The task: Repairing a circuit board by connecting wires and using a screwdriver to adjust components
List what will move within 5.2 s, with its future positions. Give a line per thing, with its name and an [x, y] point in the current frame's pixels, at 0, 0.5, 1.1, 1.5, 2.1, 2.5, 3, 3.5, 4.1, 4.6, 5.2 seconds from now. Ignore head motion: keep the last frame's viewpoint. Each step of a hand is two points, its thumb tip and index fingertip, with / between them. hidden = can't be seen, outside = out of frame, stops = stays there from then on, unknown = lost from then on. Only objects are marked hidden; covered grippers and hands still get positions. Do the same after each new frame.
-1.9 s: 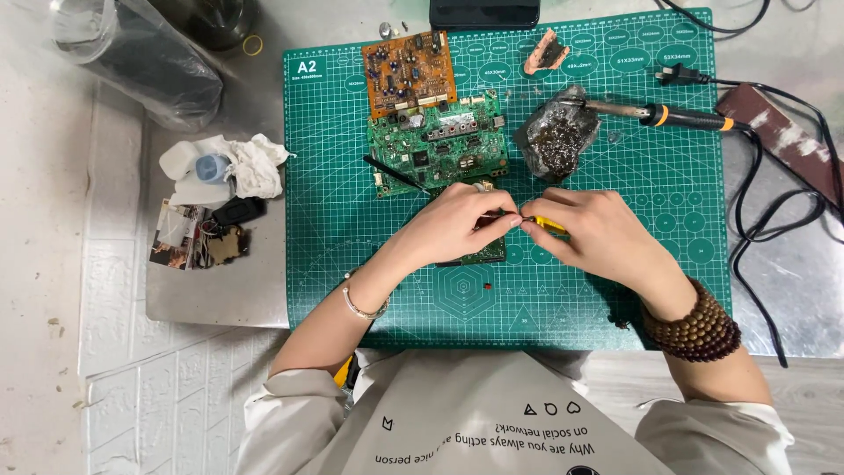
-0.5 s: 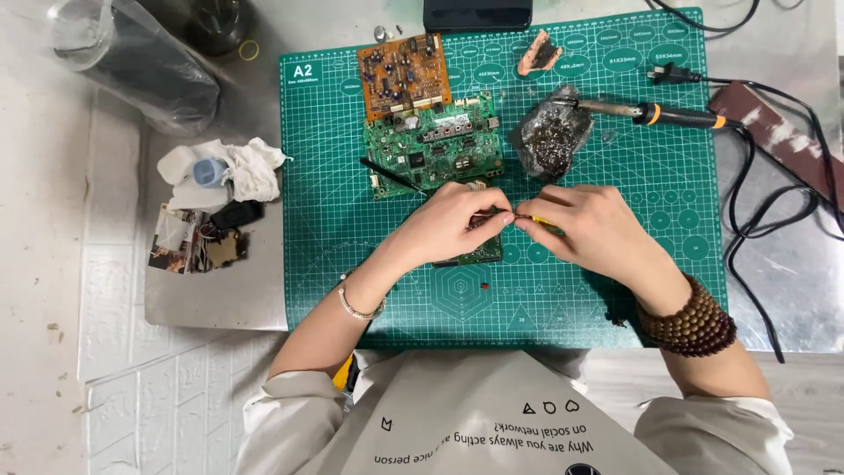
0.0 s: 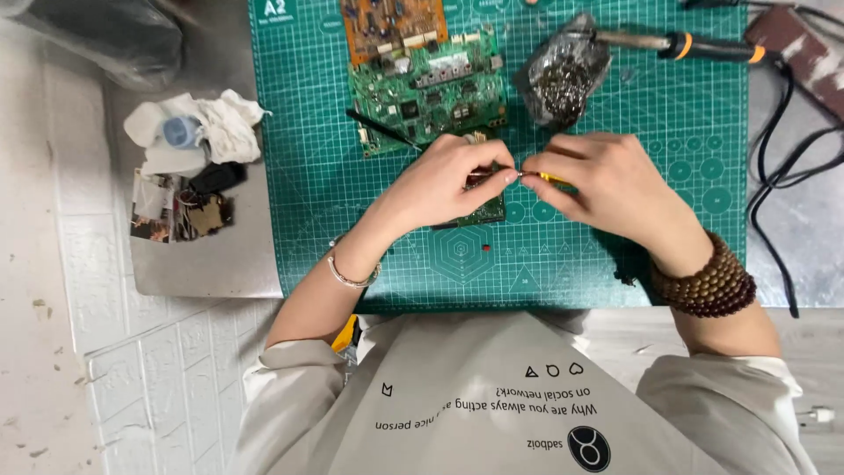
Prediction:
left hand: [511, 179]/[514, 181] [513, 176]/[513, 179] [509, 168]/[506, 177] [506, 168]/[506, 177] [509, 170]/[512, 176] [511, 171]/[513, 176] [507, 173]/[501, 185] [507, 168]/[511, 159] [511, 168]/[520, 157] stops

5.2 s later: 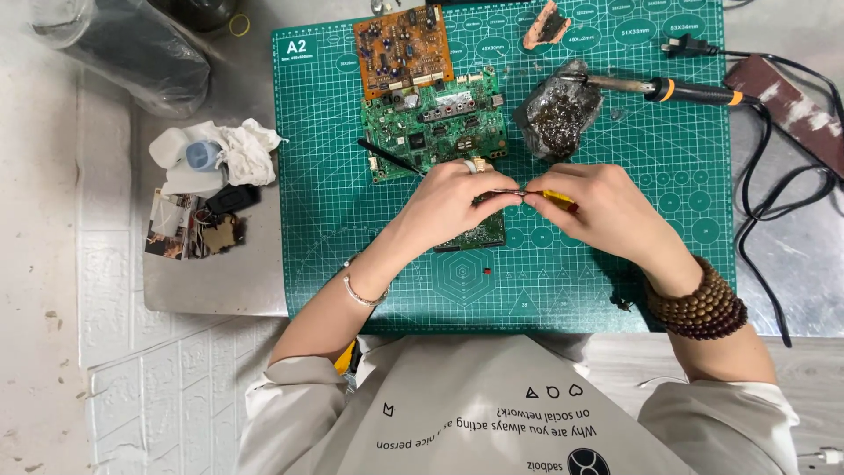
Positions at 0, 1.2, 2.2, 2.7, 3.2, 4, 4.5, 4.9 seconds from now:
yellow and red screwdriver: [549, 194] [561, 185] [553, 216] [548, 209] [556, 219] [559, 217] [559, 204] [559, 201]
left hand: [513, 202]/[518, 191] [501, 188]/[512, 180] [513, 204]/[522, 183] [510, 203]/[523, 190] [516, 211]/[522, 209] [516, 208]/[523, 207] [518, 203]/[528, 197] [512, 205]/[511, 214]
right hand: [532, 199]/[528, 202] [545, 186]/[538, 186] [537, 208]/[529, 219] [536, 206]/[529, 219] [536, 208]/[531, 221] [537, 207]/[532, 220] stops

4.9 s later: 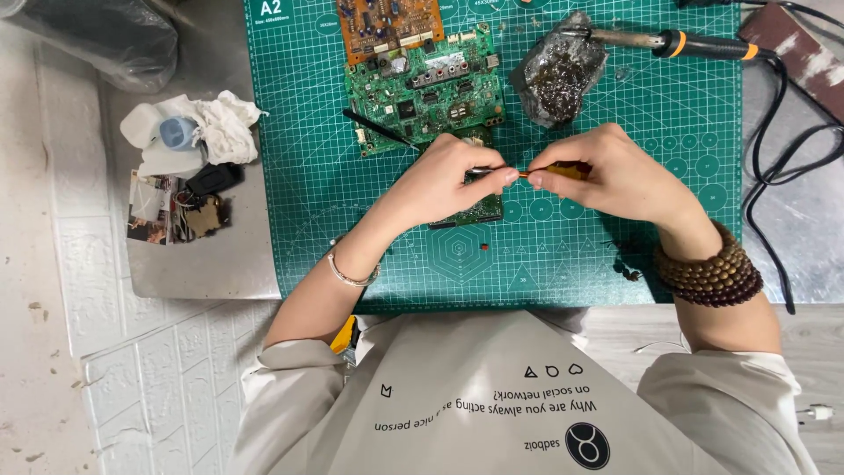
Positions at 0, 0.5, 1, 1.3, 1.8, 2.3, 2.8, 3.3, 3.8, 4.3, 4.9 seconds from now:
yellow and red screwdriver: [559, 170] [564, 172] [561, 170] [556, 168] [559, 168] [553, 187] [554, 188] [554, 171] [572, 196] [558, 192] [544, 166]
left hand: [509, 176]/[509, 185] [517, 182]/[520, 176] [514, 177]/[520, 171] [508, 175]/[516, 167] [512, 179]/[521, 167] [519, 183]/[517, 172] [515, 183]/[521, 170] [509, 178]/[516, 165] [511, 185]/[521, 180] [515, 184]/[518, 175] [506, 170]/[506, 164]
right hand: [534, 177]/[529, 185] [541, 179]/[533, 189] [539, 179]/[529, 182] [535, 172]/[527, 176] [540, 171]/[533, 182] [541, 178]/[536, 193] [540, 178]/[526, 186] [530, 180]/[533, 186] [542, 189]/[540, 216] [535, 182]/[531, 178] [528, 162]/[527, 166]

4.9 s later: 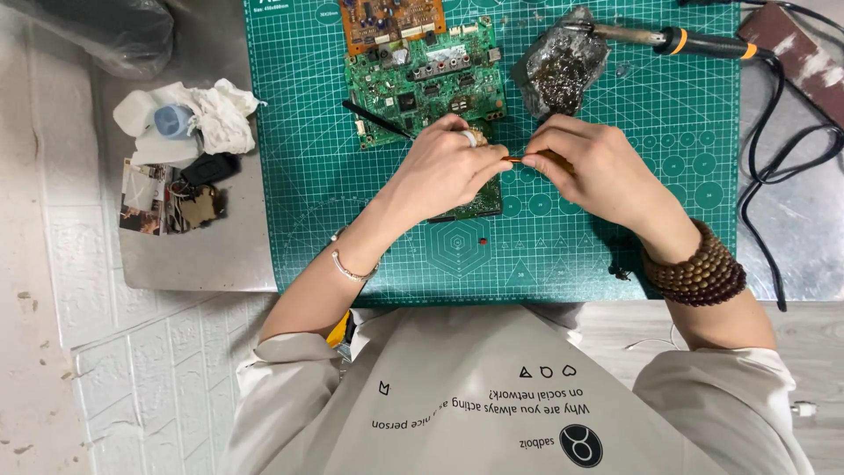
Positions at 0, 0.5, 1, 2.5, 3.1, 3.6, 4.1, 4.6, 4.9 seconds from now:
yellow and red screwdriver: [545, 160] [541, 160] [533, 153] [536, 154] [543, 156] [546, 149] [542, 148] [534, 146] [535, 151]

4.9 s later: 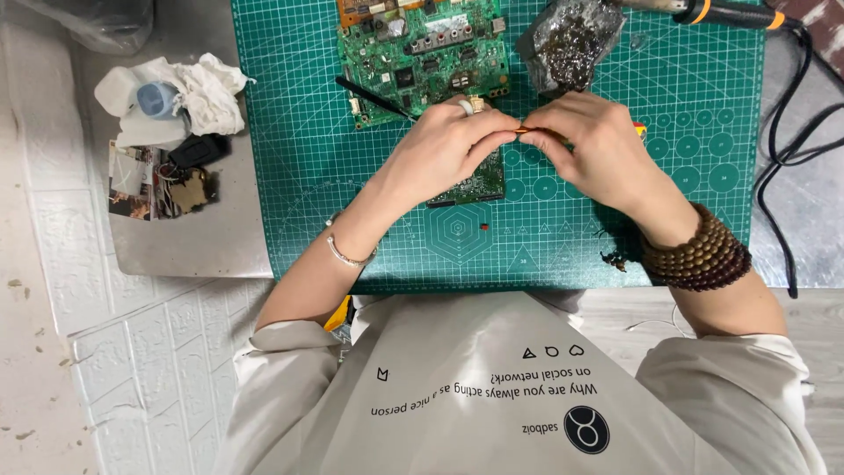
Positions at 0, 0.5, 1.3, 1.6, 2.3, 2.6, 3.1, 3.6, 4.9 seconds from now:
yellow and red screwdriver: [541, 131] [551, 124] [549, 132] [549, 124] [556, 134] [569, 138] [569, 133] [543, 133] [557, 145]
thin copper wire: [522, 129] [521, 127] [518, 125] [520, 121] [529, 138] [537, 144] [532, 139] [525, 132] [523, 146]
left hand: [510, 135]/[520, 132] [510, 137]/[521, 124] [512, 132]/[519, 120] [509, 131]/[517, 125] [508, 148]/[522, 143] [518, 156]/[530, 152] [521, 150]/[533, 144] [512, 131]/[523, 127] [504, 147]/[511, 141]
right hand: [528, 132]/[524, 131] [522, 135]/[534, 120] [520, 136]/[525, 126] [523, 127]/[525, 123] [536, 140]/[527, 143] [541, 153]/[534, 162] [536, 137]/[531, 143] [530, 132]/[528, 129] [533, 149]/[530, 162]

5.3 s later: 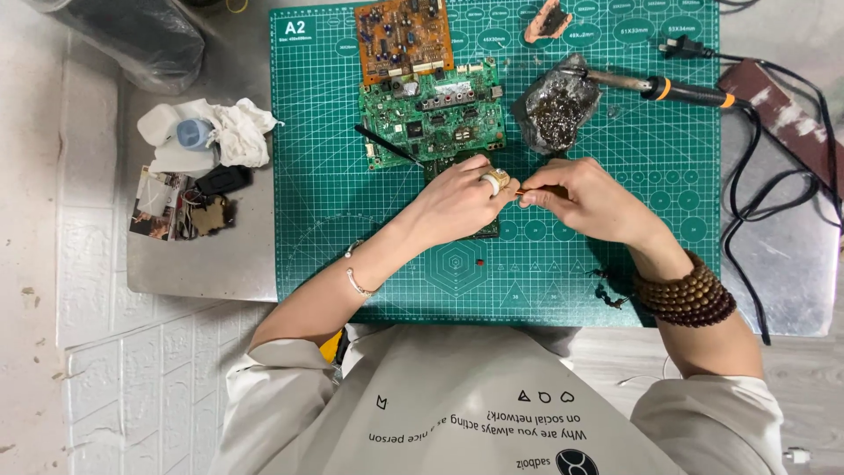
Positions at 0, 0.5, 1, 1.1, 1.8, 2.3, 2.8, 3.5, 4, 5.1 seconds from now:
yellow and red screwdriver: [547, 191] [558, 188] [560, 210] [559, 208] [547, 178] [539, 182] [561, 168] [540, 184] [533, 170] [529, 159]
thin copper wire: [520, 193] [530, 191] [535, 194] [535, 191] [518, 177] [521, 181] [479, 156] [522, 181] [509, 167] [502, 158]
left hand: [502, 193]/[508, 191] [507, 196]/[516, 191] [518, 201]/[531, 192] [523, 197]/[530, 191] [518, 185]/[518, 171] [516, 184]/[520, 173] [493, 166]/[500, 150] [515, 185]/[520, 177] [504, 170]/[507, 163] [497, 162]/[501, 152]
right hand: [525, 194]/[522, 204] [530, 198]/[522, 203] [533, 207]/[532, 212] [534, 205]/[530, 204] [551, 204]/[545, 174] [539, 207]/[534, 185] [567, 194]/[557, 161] [549, 217]/[548, 174] [567, 190]/[555, 151] [565, 163]/[557, 164]

